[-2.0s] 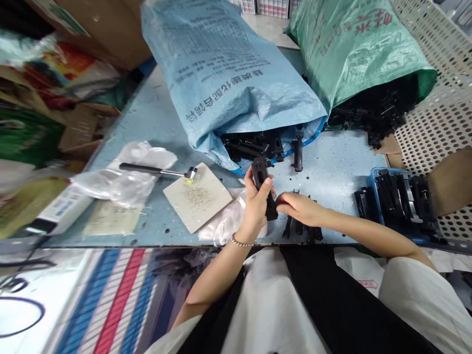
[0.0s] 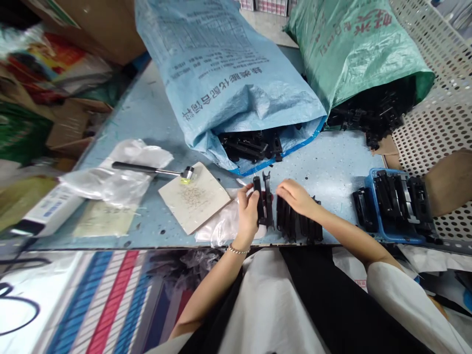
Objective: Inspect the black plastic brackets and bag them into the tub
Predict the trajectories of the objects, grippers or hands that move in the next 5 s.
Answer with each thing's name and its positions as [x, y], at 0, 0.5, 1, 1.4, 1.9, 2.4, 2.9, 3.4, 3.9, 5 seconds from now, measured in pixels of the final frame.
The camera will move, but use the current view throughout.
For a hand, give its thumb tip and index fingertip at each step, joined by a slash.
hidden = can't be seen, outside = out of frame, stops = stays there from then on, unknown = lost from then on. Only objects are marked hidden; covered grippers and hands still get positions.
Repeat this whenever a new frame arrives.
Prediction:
black plastic bracket: [263, 201] [273, 214] [273, 214] [273, 214] [273, 214] [273, 214] [273, 214] [273, 214] [273, 214] [283, 246]
black plastic bracket: [277, 148] [279, 150] [275, 205] [260, 200] [282, 205] [337, 208] [333, 210] [333, 208] [333, 204] [337, 205]
left hand: [260, 192]/[254, 187] [267, 201]/[264, 190] [277, 192]/[284, 190] [257, 183]/[268, 189] [283, 203]/[277, 188] [245, 207]/[242, 194] [240, 207]/[237, 194] [285, 224]/[280, 206] [288, 227]/[281, 207] [270, 247]/[280, 237]
right hand: [276, 189]/[277, 195] [287, 150]/[281, 151] [283, 182]/[287, 185] [269, 224]/[278, 222] [284, 234]/[285, 207] [336, 221]/[347, 208] [334, 221]/[341, 213] [333, 221]/[336, 208] [332, 216]/[336, 203] [297, 245]/[286, 225]

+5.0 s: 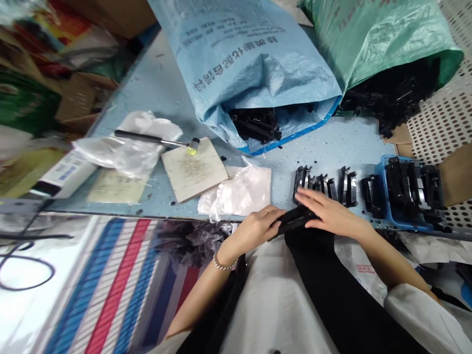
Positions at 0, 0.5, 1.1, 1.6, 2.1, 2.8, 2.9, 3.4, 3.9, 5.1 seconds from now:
black plastic bracket: [294, 218] [281, 202] [259, 186] [265, 182] [258, 187] [254, 189] [253, 189] [270, 179] [287, 183] [194, 269]
small clear plastic bag: hidden [239, 192] [233, 198] [248, 191] [248, 195] [246, 195] [246, 195] [252, 191] [263, 193] [202, 270]
left hand: [279, 221]/[288, 213] [237, 202]/[236, 202] [219, 183]/[229, 190] [259, 195]/[254, 194] [254, 189]/[252, 199] [252, 191]/[250, 196] [252, 191]/[251, 196] [243, 198]/[252, 196] [252, 199]/[262, 182] [197, 264]/[203, 258]
right hand: [305, 222]/[295, 202] [295, 217]/[292, 201] [273, 194]/[264, 200] [276, 190]/[268, 194] [272, 200]/[264, 203] [270, 201]/[264, 206] [268, 201]/[262, 206] [284, 189]/[277, 194] [299, 194]/[288, 198] [305, 174]/[292, 173]

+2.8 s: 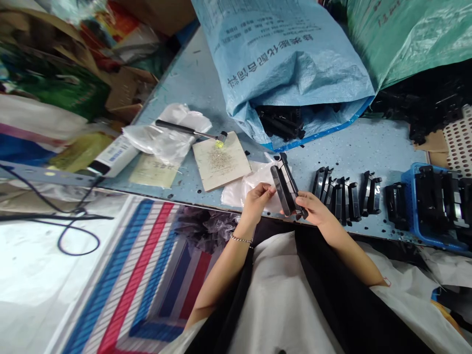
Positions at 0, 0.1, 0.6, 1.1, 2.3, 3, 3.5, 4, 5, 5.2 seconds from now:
black plastic bracket: [321, 183] [321, 183] [321, 183] hidden [320, 189] [304, 168] [287, 163] [287, 204] hidden hidden
black plastic bracket: [286, 186] [286, 186] [300, 177] [318, 183] [216, 254] hidden hidden hidden hidden hidden
small clear plastic bag: [270, 191] [270, 191] [274, 187] [285, 191] [221, 257] hidden hidden hidden hidden hidden
left hand: [275, 188]/[272, 192] [275, 187]/[273, 193] [265, 194]/[274, 192] [274, 195]/[285, 180] [217, 250]/[222, 246] [276, 186]/[277, 190] [265, 192]/[271, 191] [266, 198]/[275, 184] [255, 219]/[257, 220] [282, 189]/[279, 188]
right hand: [296, 199]/[287, 203] [294, 199]/[286, 203] [309, 189]/[300, 193] [326, 195]/[311, 198] [327, 176]/[312, 174] [311, 183]/[308, 180] [287, 180]/[286, 181] [293, 215]/[289, 221] [330, 206]/[337, 198] [333, 208]/[338, 199]

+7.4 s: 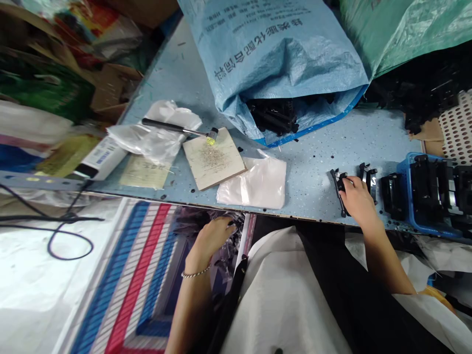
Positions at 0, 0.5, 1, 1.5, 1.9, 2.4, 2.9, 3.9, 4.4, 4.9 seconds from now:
black plastic bracket: [368, 182] [368, 182] [368, 182] [368, 182] [368, 182] [360, 183] [303, 161] [275, 187] [231, 233] hidden
black plastic bracket: [341, 191] [333, 189] [283, 161] [282, 194] [251, 224] hidden hidden hidden hidden hidden
black plastic bracket: [393, 196] [393, 196] [393, 196] [393, 196] [393, 196] [393, 196] [393, 196] [393, 196] [393, 188] [312, 191]
small clear plastic bag: [258, 183] [259, 182] [259, 182] [270, 186] [247, 218] hidden hidden hidden hidden hidden
small clear plastic bag: hidden hidden hidden hidden [258, 182] [258, 182] [259, 181] [275, 183] [231, 235] hidden
left hand: [233, 225]/[235, 223] [272, 182]/[272, 186] [256, 185]/[266, 184] [267, 205]/[280, 187] [243, 250]/[252, 233] [254, 200]/[256, 201] [270, 182]/[268, 185] [283, 221]/[291, 201] [228, 227]/[229, 223] [308, 185]/[308, 176]
right hand: [343, 190]/[342, 181] [337, 199]/[335, 196] [283, 169]/[286, 171] [286, 201]/[284, 202] [297, 213]/[288, 202] [361, 194]/[366, 191] [305, 180]/[304, 181] [277, 209]/[276, 206] [373, 187]/[379, 181] [318, 193]/[315, 182]

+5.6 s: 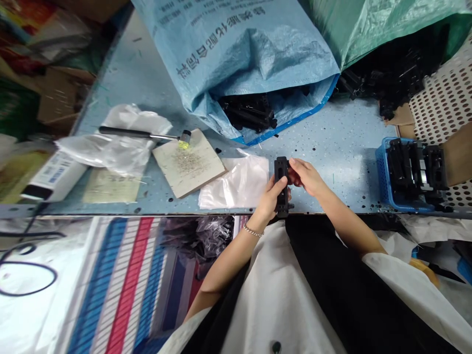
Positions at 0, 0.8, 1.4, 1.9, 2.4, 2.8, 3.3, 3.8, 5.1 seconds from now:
black plastic bracket: [281, 186] [273, 186] [279, 190] [276, 188] [298, 169] [313, 170] [322, 165] [326, 160] hidden
black plastic bracket: hidden hidden hidden hidden hidden hidden [258, 111] [257, 109] [289, 167]
left hand: [287, 176]/[286, 180] [281, 184]/[280, 180] [285, 182]/[285, 182] [278, 172]/[285, 181] [286, 155]/[286, 150] [247, 109]/[247, 106] [249, 118]/[251, 113] [248, 103]/[259, 111] unknown
right hand: [291, 156]/[292, 172] [284, 191]/[288, 197] [289, 166]/[289, 176] [283, 209]/[288, 208] [304, 186]/[310, 194] [318, 179]/[321, 184] [320, 171]/[311, 166] [324, 178]/[321, 165] [297, 160]/[305, 165]

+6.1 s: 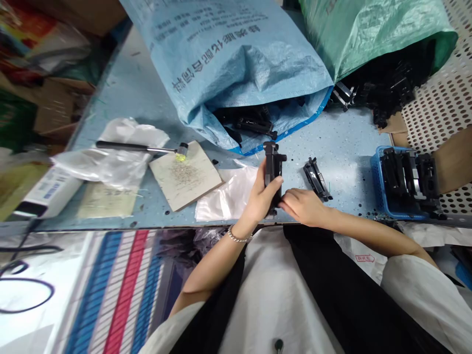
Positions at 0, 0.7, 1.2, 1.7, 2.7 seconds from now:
black plastic bracket: [273, 177] [293, 194] stops
black plastic bracket: hidden [258, 128] [264, 187] [260, 178] [286, 199]
left hand: [277, 180]/[270, 157] [273, 170]/[269, 159] [266, 173]/[270, 169] [260, 170]/[258, 161] [258, 155]/[259, 155]
right hand: [277, 204]/[286, 208] [268, 136]/[269, 138] [268, 170]/[274, 165] [270, 205]/[278, 206] [276, 173]/[279, 178]

